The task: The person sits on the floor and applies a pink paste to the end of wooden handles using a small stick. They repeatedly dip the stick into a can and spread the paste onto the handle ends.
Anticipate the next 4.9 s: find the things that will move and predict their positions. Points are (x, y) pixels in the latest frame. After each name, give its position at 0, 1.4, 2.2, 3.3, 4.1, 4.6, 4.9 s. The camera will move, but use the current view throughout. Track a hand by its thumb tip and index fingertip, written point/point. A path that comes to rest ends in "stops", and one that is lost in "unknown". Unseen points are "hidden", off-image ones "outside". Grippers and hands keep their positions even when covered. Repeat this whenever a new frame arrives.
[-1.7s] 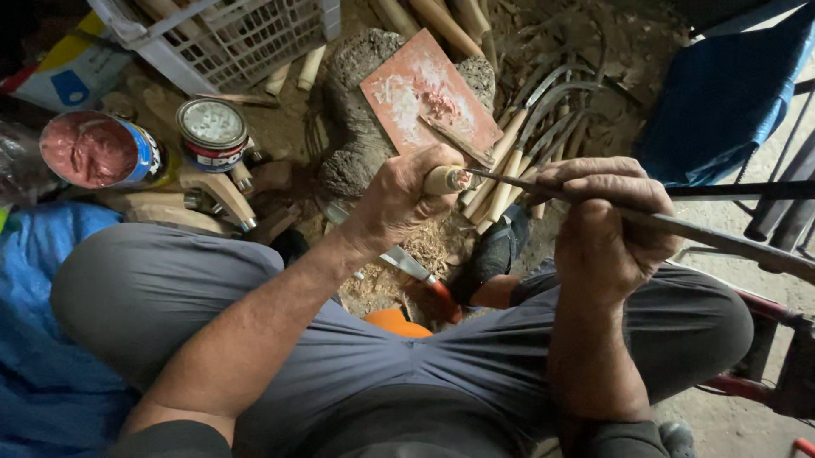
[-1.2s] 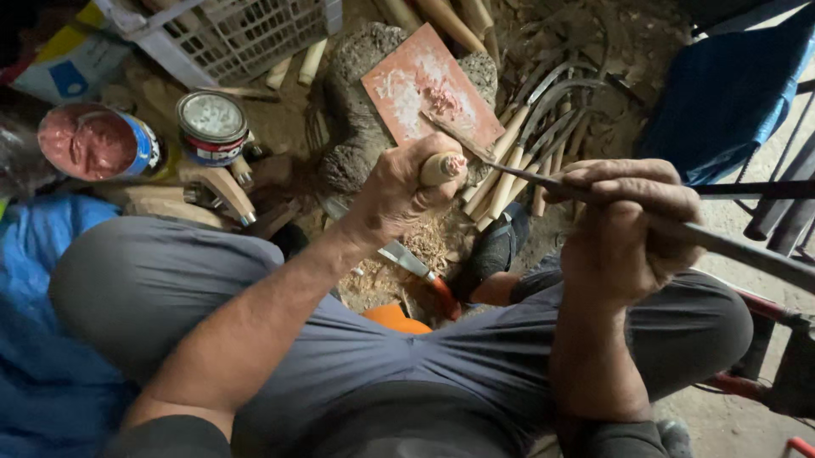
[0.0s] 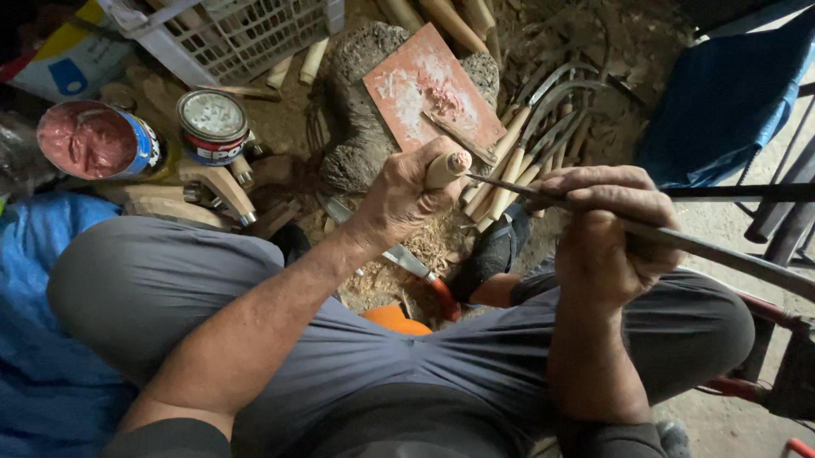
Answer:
wooden tool handle: (439, 169) (426, 164) (425, 170) (424, 171) (410, 161) (421, 169) (423, 171)
curved steel sickle blade: (662, 234) (603, 191) (601, 197) (591, 194) (614, 197) (604, 206) (607, 210)
left hand: (463, 182)/(458, 178) (453, 168)/(443, 163) (449, 172)/(445, 168) (449, 175)/(446, 169) (459, 173)/(450, 152) (452, 190)/(452, 157) (453, 190)/(456, 158)
right hand: (603, 214)/(585, 195) (554, 169)/(538, 166) (568, 181)/(553, 169) (537, 172)/(530, 166) (698, 231)/(616, 190) (627, 216)/(582, 183) (616, 216)/(574, 189)

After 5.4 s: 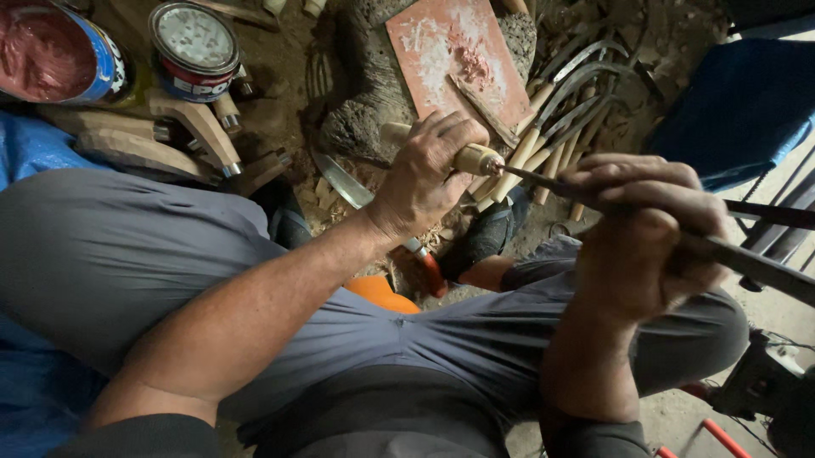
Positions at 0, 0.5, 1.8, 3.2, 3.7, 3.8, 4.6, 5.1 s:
wooden tool handle: (446, 149) (449, 148) (445, 149) (496, 233) (509, 225) (507, 220) (487, 170) (448, 131)
curved steel sickle blade: (681, 238) (692, 179) (681, 192) (782, 73) outside outside outside (715, 43)
left hand: (479, 167)/(482, 142) (477, 156)/(476, 139) (475, 167)/(476, 139) (546, 220)/(548, 203) (567, 227)/(556, 202) (559, 224)/(548, 198) (518, 188)/(498, 164) (473, 148)/(463, 110)
right hand: (692, 228)/(624, 197) (713, 194)/(660, 158) (744, 210)/(647, 186) outside outside outside outside/(770, 68) (642, 97)/(647, 123)

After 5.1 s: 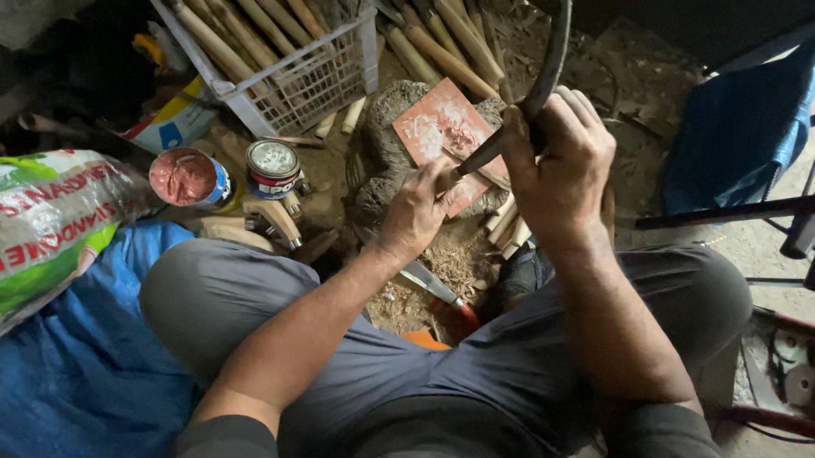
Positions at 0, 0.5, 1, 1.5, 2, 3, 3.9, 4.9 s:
wooden tool handle: (439, 183) (439, 173) (438, 163) (464, 142) (417, 181) (446, 169) (421, 184) hidden
curved steel sickle blade: (545, 79) (542, 74) (539, 69) (604, 72) (556, 74) (562, 82) (519, 105) hidden
left hand: (460, 191)/(448, 167) (512, 120)/(527, 85) (439, 182)/(422, 129) (481, 141)/(498, 119) (423, 206)/(394, 140) (469, 163)/(452, 171) (464, 179)/(442, 121) (640, 61)/outside
right hand: (519, 118)/(532, 132) (693, 90)/(688, 108) (501, 116)/(503, 123) (640, 34)/(635, 63) (496, 104)/(501, 126) (615, 62)/(573, 77) (542, 80)/(538, 95) (651, 92)/(641, 109)

